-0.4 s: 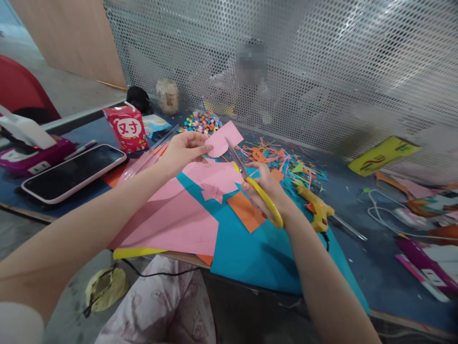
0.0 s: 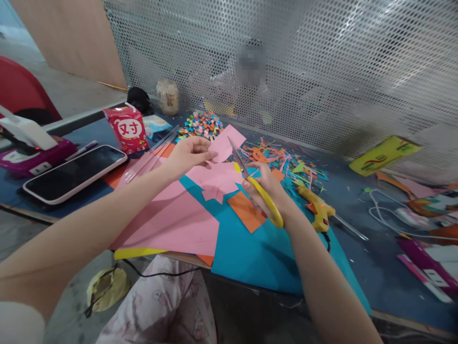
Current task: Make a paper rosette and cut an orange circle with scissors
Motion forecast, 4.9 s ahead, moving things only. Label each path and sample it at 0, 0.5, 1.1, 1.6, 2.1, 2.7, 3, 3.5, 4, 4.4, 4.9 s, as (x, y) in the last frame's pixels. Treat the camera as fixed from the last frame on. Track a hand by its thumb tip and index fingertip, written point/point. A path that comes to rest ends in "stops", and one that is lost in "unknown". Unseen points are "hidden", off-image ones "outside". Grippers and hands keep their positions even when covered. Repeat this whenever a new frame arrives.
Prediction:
small pink paper piece: (225, 144) (226, 147) (227, 150) (220, 150) (213, 153) (212, 154) (224, 158) (217, 155) (218, 156) (217, 155) (221, 157)
left hand: (223, 155)/(213, 149) (224, 158)/(213, 152) (225, 157)/(213, 152) (218, 150)/(209, 147) (213, 146)/(207, 144) (213, 147)/(207, 145) (224, 161)/(213, 155) (216, 152)/(210, 146) (218, 152)/(210, 147) stops

